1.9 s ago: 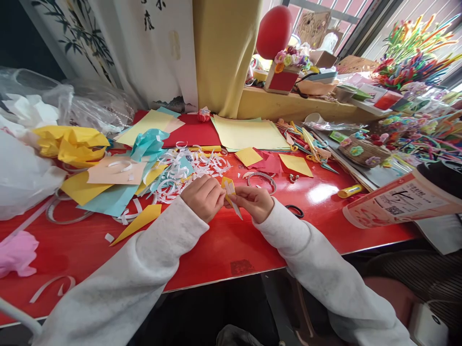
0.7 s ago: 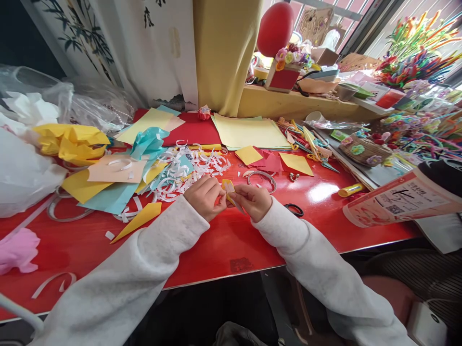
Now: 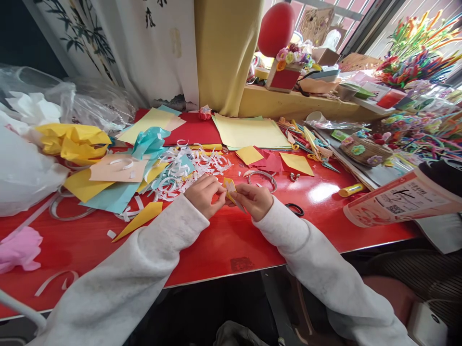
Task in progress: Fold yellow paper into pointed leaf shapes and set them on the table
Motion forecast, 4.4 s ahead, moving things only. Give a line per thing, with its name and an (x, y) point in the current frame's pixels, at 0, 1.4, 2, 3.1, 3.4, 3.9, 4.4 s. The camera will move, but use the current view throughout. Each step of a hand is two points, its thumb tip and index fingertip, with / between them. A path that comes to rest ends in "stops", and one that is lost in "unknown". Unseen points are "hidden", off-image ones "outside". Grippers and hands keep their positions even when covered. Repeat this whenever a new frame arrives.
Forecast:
folded yellow paper leaf: (230, 190) (227, 189) (232, 195) (231, 193) (230, 192) (228, 184) (222, 183)
white tape backing strip: (232, 190) (227, 189) hidden hidden hidden (228, 183) (224, 182)
left hand: (225, 191)/(223, 196) (223, 185)/(224, 178) (226, 192)/(228, 190) (225, 189)/(226, 189) (222, 184)/(224, 184) (195, 175)/(198, 172) (214, 176)/(211, 179)
right hand: (231, 193)/(228, 195) (228, 194)/(225, 197) (229, 197)/(226, 198) (232, 197)/(224, 196) (232, 194)/(226, 193) (235, 189)/(229, 185) (234, 190)/(230, 190)

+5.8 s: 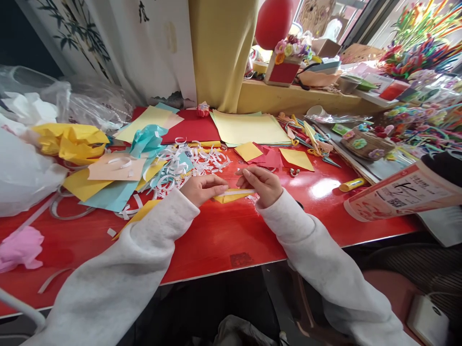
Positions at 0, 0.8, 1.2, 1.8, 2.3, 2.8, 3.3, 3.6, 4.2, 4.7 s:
folded yellow paper leaf: (231, 196) (234, 183) (230, 188) (227, 221) (220, 223) (233, 225) (223, 211) (226, 209) stops
folded yellow paper leaf: (142, 212) (142, 212) (159, 223) (184, 240) (192, 237) (176, 220) stops
white tape backing strip: (237, 192) (233, 172) (227, 184) (223, 220) (227, 223) (231, 226) (219, 208) (222, 208) (222, 209) (226, 211)
white tape backing strip: hidden hidden hidden (179, 228) (189, 231) hidden hidden hidden hidden hidden
left hand: (229, 187)/(227, 185) (238, 188)/(233, 195) (172, 206)/(164, 200) (164, 246)/(181, 245) (182, 239)/(196, 228) (225, 226)/(219, 212) (222, 218)/(218, 213) (221, 223)/(226, 212) (223, 225)/(229, 217) (225, 226)/(228, 220)
right hand: (246, 169)/(237, 173) (238, 179)/(238, 186) (234, 194)/(229, 180) (230, 225)/(223, 199) (227, 242)/(217, 211) (232, 241)/(219, 207) (234, 231)/(229, 228) (235, 223)/(233, 224) (234, 228)/(230, 224) (233, 227)/(234, 226)

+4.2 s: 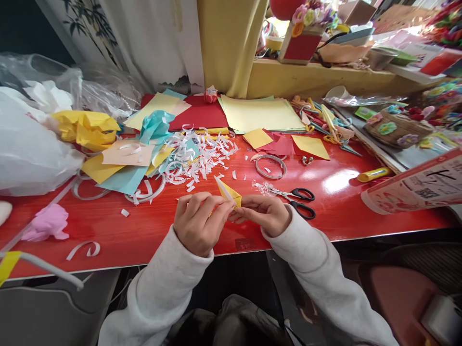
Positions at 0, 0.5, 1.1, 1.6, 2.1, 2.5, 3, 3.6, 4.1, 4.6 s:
folded yellow paper leaf: (230, 193) (234, 195) (233, 197) (233, 198) (227, 209) (234, 214) stops
folded yellow paper leaf: (181, 202) (181, 202) (181, 202) (181, 202) (181, 202) (181, 202) (206, 220) (211, 247) (211, 228) (212, 226)
white tape backing strip: (225, 190) (230, 194) (230, 194) (230, 196) (159, 186) (102, 206) (79, 227) stops
white tape backing strip: hidden hidden hidden hidden (194, 211) (194, 211) (206, 219) (205, 219) (205, 218) (209, 219)
left hand: (228, 209)/(233, 201) (229, 210)/(233, 204) (231, 209)/(230, 207) (228, 208)/(230, 207) (141, 183)/(138, 180) (115, 196)/(104, 188) (202, 217)/(202, 209) (216, 237)/(212, 238) (213, 233)/(220, 230) (216, 236)/(220, 232)
right hand: (239, 211)/(235, 208) (238, 211)/(238, 211) (238, 211)/(235, 210) (238, 213)/(236, 214) (246, 217)/(237, 200) (247, 222)/(243, 204) (248, 227)/(238, 221) (222, 245)/(220, 250) (225, 237)/(221, 240) (227, 240)/(220, 243)

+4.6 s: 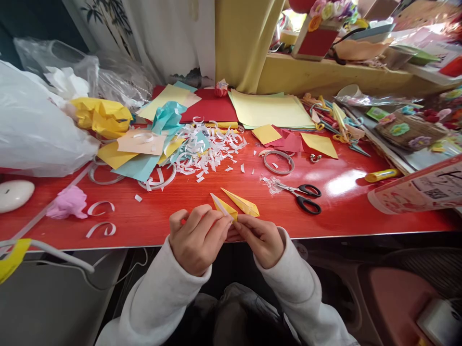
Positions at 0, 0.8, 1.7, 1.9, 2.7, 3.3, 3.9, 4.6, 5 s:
folded yellow paper leaf: (243, 204) (243, 204) (243, 204) (243, 204) (243, 204) (243, 204) (243, 204) (247, 214) (236, 229)
folded yellow paper leaf: (227, 210) (226, 209) (229, 207) (230, 207) (228, 206) (227, 209) (274, 228) (272, 222) (260, 218)
left hand: (227, 222)/(231, 218) (225, 221)/(229, 220) (228, 221)/(235, 217) (227, 220)/(233, 218) (230, 224)/(233, 219) (228, 222)/(230, 221) (135, 183)/(129, 181) (246, 228)/(249, 212) (235, 226)/(234, 220)
right hand: (237, 226)/(230, 229) (236, 228)/(226, 225) (238, 225)/(229, 225) (238, 226)/(229, 228) (237, 226)/(234, 232) (235, 229)/(230, 232) (290, 248)/(278, 235) (280, 239)/(279, 222) (268, 235)/(260, 226)

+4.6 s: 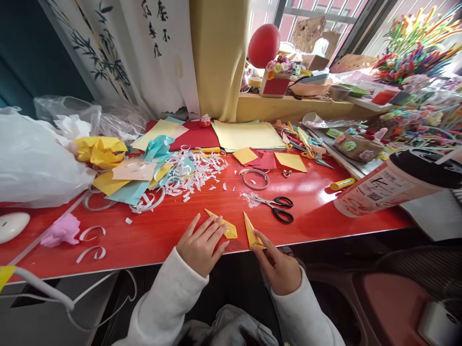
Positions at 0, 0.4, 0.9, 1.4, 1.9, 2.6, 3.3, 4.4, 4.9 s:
folded yellow paper leaf: (225, 227) (217, 242) (213, 224) (217, 221) (208, 228) stops
folded yellow paper leaf: (252, 234) (240, 231) (231, 221) (235, 229) stops
yellow paper square: (291, 161) (291, 161) (291, 161) (291, 161) (291, 161) (292, 160) (228, 251) (218, 335) (225, 340)
left hand: (226, 241)/(229, 225) (217, 240)/(216, 235) (214, 226)/(224, 227) (205, 227)/(217, 231) (193, 227)/(210, 224) (210, 231)/(207, 226) (204, 258)/(185, 216) (221, 277)/(223, 288) (221, 283)/(224, 280)
right hand: (257, 249)/(257, 233) (246, 245)/(239, 237) (238, 235)/(231, 233) (290, 226)/(282, 215) (311, 184)/(307, 176) (290, 167)/(293, 161) (257, 278)/(240, 264) (227, 294)/(229, 301) (228, 298)/(231, 306)

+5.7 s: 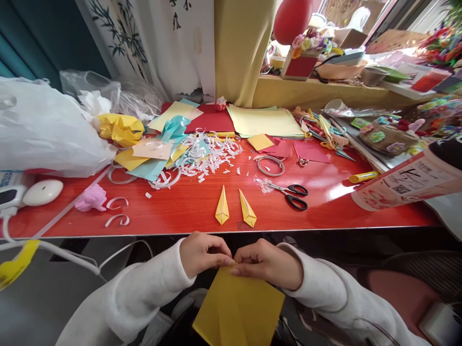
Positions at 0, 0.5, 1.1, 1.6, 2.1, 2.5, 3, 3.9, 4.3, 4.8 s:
yellow paper square: (238, 308) (225, 313) (226, 312) (228, 314) (227, 318) (227, 318) (225, 313) (214, 297) (224, 298) (234, 309)
left hand: (236, 262)/(229, 263) (234, 275)/(229, 275) (236, 271)/(231, 271) (230, 276)/(228, 275) (229, 281)/(226, 282) (229, 289)/(225, 284) (228, 287)/(223, 282) (228, 289)/(226, 284) (229, 274)/(227, 281) (233, 281)/(231, 279)
right hand: (233, 274)/(241, 277) (234, 286)/(233, 283) (231, 290)/(236, 286) (232, 296)/(236, 293) (229, 302)/(238, 297) (226, 296)/(234, 295) (226, 280)/(228, 291) (230, 282)/(230, 284) (230, 283)/(231, 280) (231, 286)/(232, 287)

